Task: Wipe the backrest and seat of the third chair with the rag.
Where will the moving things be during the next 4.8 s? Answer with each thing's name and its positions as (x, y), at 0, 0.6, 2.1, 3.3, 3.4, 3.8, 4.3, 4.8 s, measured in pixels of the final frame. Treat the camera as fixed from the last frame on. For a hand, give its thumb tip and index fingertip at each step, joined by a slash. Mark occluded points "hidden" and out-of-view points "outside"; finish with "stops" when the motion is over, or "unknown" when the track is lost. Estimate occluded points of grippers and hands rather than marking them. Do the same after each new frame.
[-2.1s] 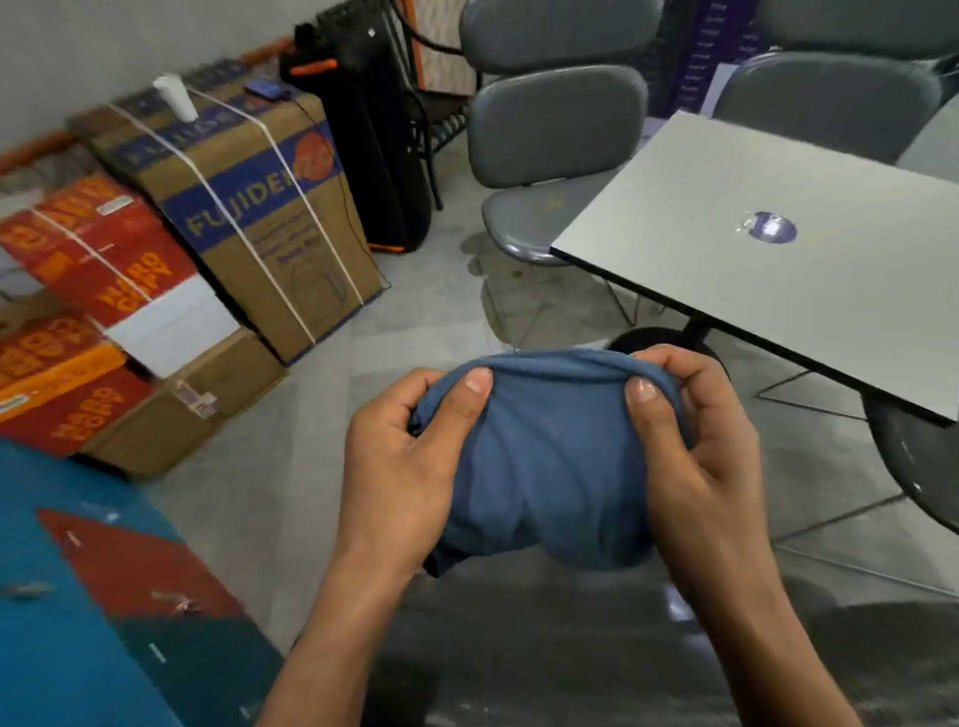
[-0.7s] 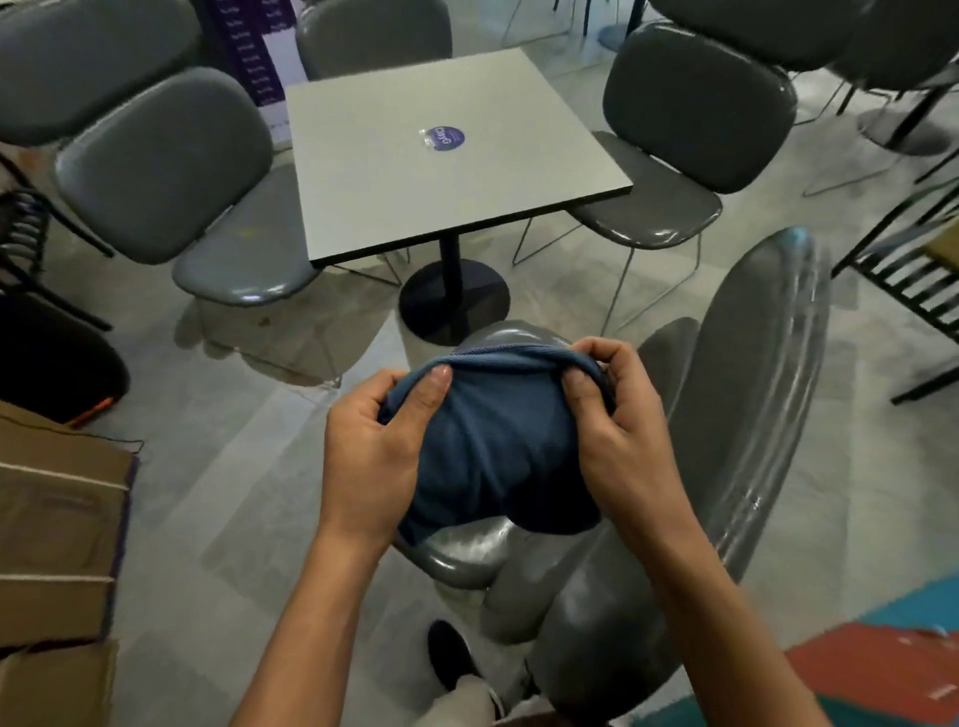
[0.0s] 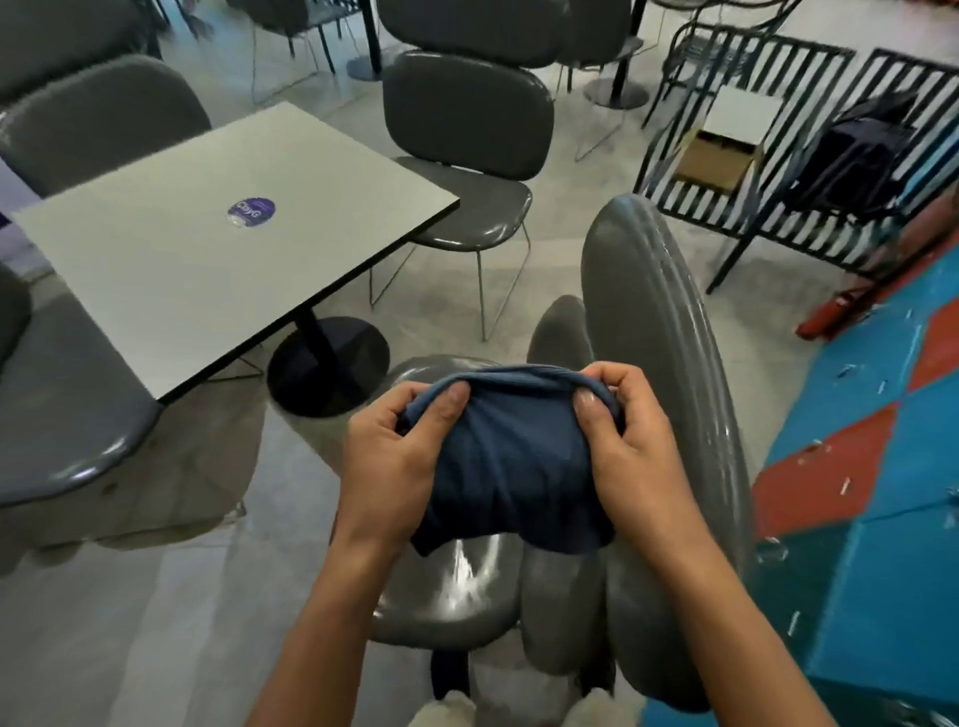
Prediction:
blue cloth rag: (514, 457) (522, 647) (234, 578) (347, 407) (354, 416) (407, 437) (542, 376) (680, 346)
left hand: (461, 388)/(466, 402) (494, 550)/(496, 571) (246, 496)/(248, 511) (383, 353)/(381, 358) (389, 364)/(389, 368) (436, 381)/(443, 384) (575, 314)/(585, 316) (717, 290)/(731, 277)
right hand: (579, 388)/(572, 383) (620, 598)/(615, 593) (315, 581)/(313, 565) (390, 450)/(397, 424) (395, 462)/(408, 438) (454, 481)/(477, 464) (599, 411)/(632, 399) (744, 363)/(767, 354)

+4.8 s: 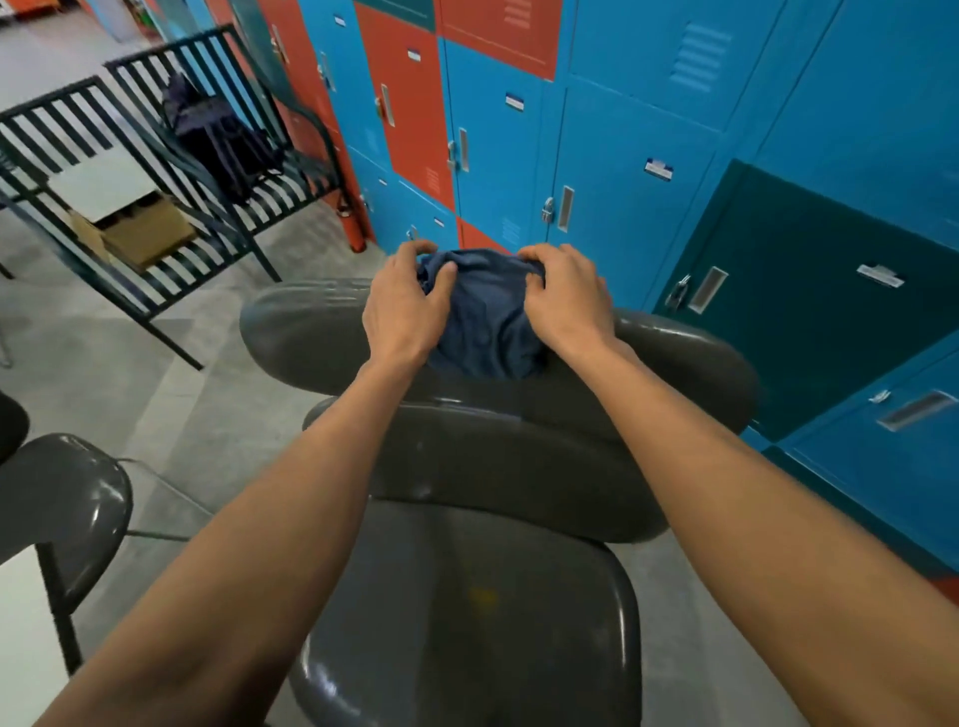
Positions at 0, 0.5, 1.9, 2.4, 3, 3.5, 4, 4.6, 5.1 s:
blue cloth rag: (485, 312) (487, 316) (308, 320) (338, 329) (375, 341) (407, 355) (386, 348) (315, 295) (421, 299)
left hand: (450, 261)/(432, 248) (512, 303)/(500, 277) (253, 303)/(252, 288) unknown
right hand: (535, 269)/(524, 252) (544, 259)/(545, 247) (543, 270)/(552, 312) stops

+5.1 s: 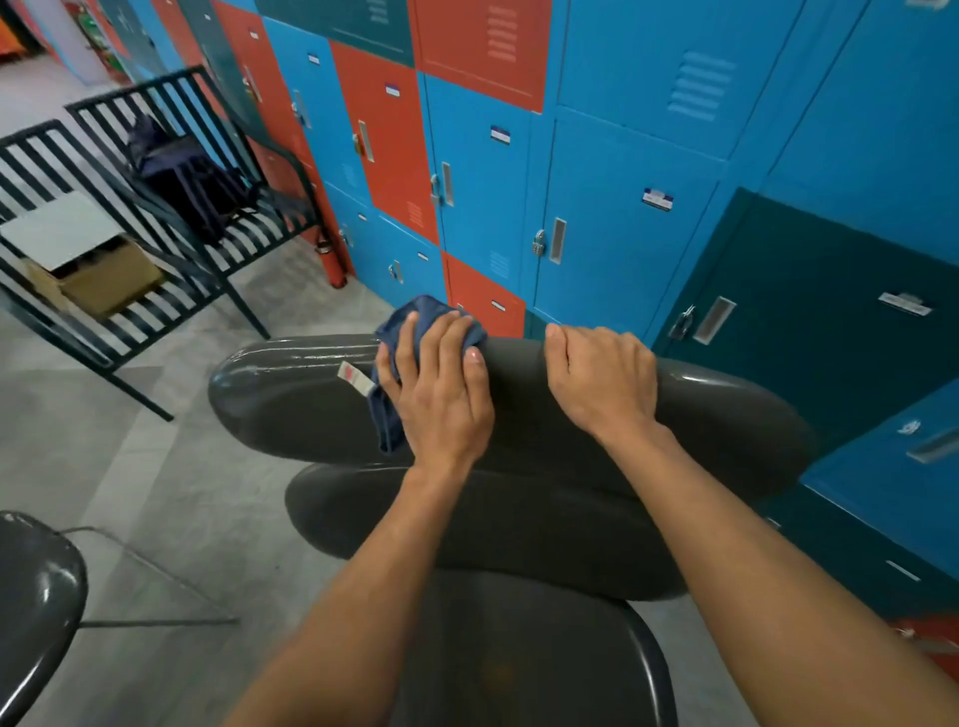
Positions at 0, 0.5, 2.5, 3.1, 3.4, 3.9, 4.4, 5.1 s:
blue cloth rag: (420, 357) (669, 384) (765, 439) (731, 440) (667, 476) (618, 465) (647, 409) (600, 386)
left hand: (465, 347)/(461, 321) (752, 441)/(754, 370) (536, 331)/(525, 342) (536, 335)/(531, 337) (538, 348)/(532, 333) (541, 357)/(535, 332) (536, 361)/(534, 329) (450, 360)/(448, 324)
right hand: (558, 324)/(570, 364) (812, 363)/(773, 346) (739, 423)/(783, 418) (661, 421)/(711, 394) (637, 485)/(623, 453) (596, 469)/(566, 439) (595, 396)/(613, 350) (551, 374)/(565, 316)

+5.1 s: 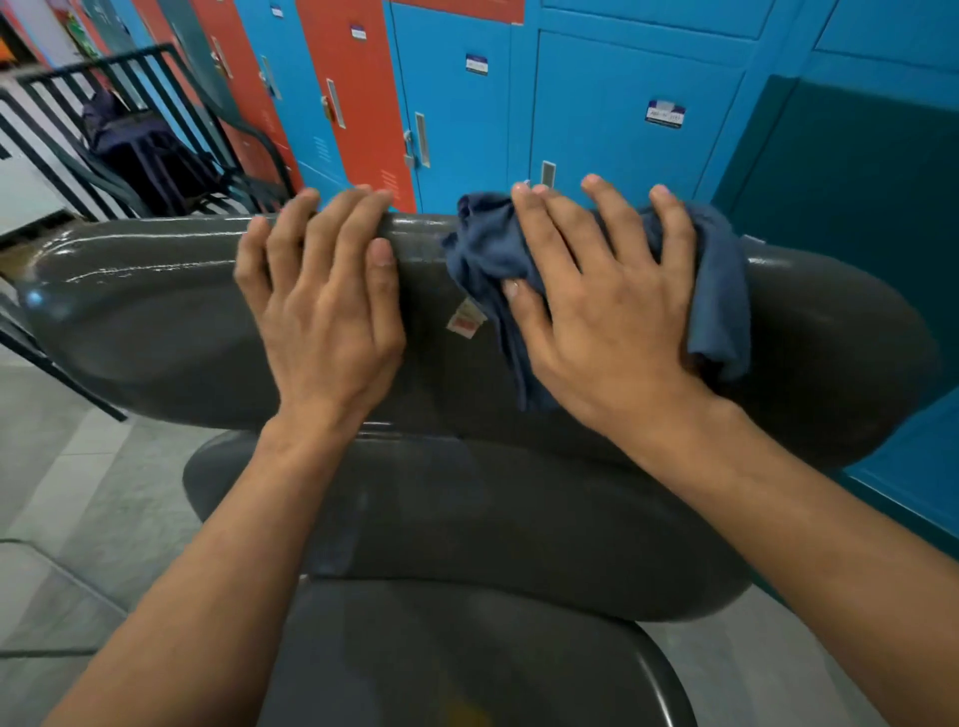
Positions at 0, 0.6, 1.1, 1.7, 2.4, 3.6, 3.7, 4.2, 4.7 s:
blue cloth rag: (599, 282) (638, 429) (624, 394) (637, 429) (476, 598) (410, 461) (448, 469) (248, 468) (269, 467)
left hand: (370, 243)/(370, 196) (374, 351)/(344, 286) (535, 454)/(508, 411) (603, 451)/(592, 432) (435, 556)/(455, 554) (446, 485)/(428, 447) (480, 492)/(475, 460) (258, 474)/(211, 463) (280, 472)/(237, 458)
right hand: (524, 263)/(544, 173) (630, 442)/(549, 401) (594, 402)/(597, 336) (681, 394)/(682, 330) (532, 521)/(507, 490) (563, 507)/(556, 459) (565, 508)/(556, 460) (567, 506)/(557, 461) (548, 504)/(559, 461)

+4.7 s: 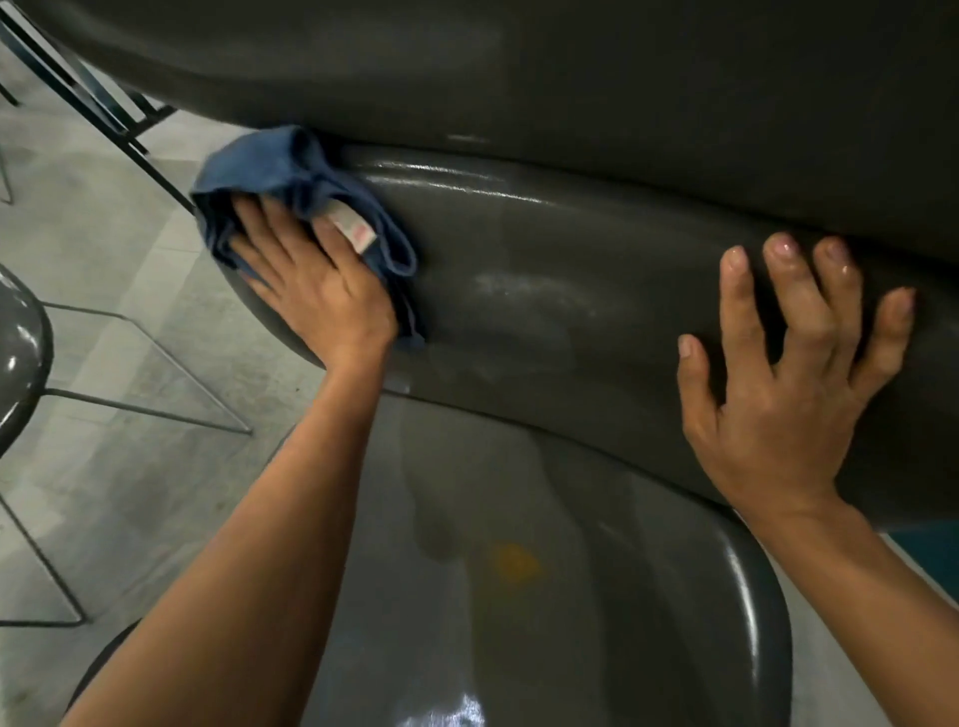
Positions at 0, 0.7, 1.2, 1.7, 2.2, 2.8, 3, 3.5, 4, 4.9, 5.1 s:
blue cloth rag: (300, 217) (408, 293) (520, 310) (638, 327) (709, 366) (744, 382) (617, 388) (786, 353) (836, 422) outside outside
left hand: (311, 220)/(260, 201) (472, 299)/(427, 288) unknown
right hand: (701, 330)/(761, 248) (701, 328)/(758, 249) (728, 316)/(754, 248) (837, 374)/(868, 295) (869, 410)/outside (850, 435)/outside (873, 452)/outside (892, 507)/outside (799, 445)/outside (915, 335)/outside (918, 343)/outside

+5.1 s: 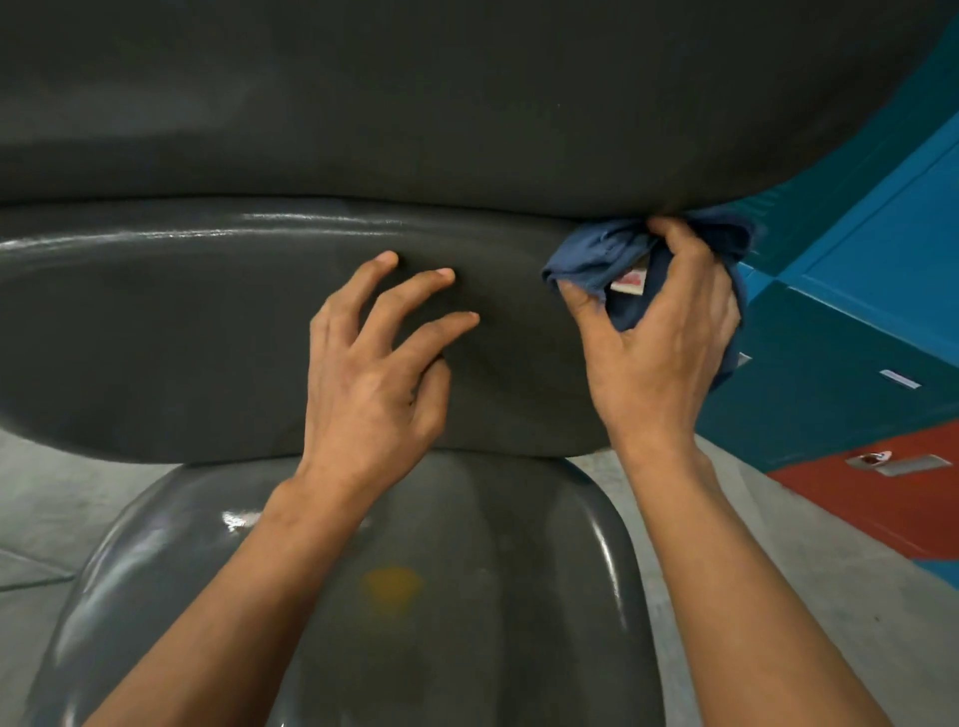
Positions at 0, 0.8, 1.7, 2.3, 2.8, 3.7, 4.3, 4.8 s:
blue cloth rag: (644, 273) (682, 316) (565, 458) (526, 383) (486, 422) (509, 456) (538, 614) (530, 598)
left hand: (422, 347)/(461, 314) (417, 354)/(447, 318) (443, 372)/(452, 318) (413, 393)/(425, 326) (385, 422)/(412, 353) (487, 517)/(475, 444) (525, 637)/(524, 619) (535, 625)/(515, 563)
right hand: (568, 275)/(654, 225) (638, 332)/(695, 309) (556, 475)/(560, 463) (546, 377)/(544, 359) (503, 422)/(498, 405) (508, 473)/(518, 459) (545, 615)/(550, 588) (560, 574)/(566, 529)

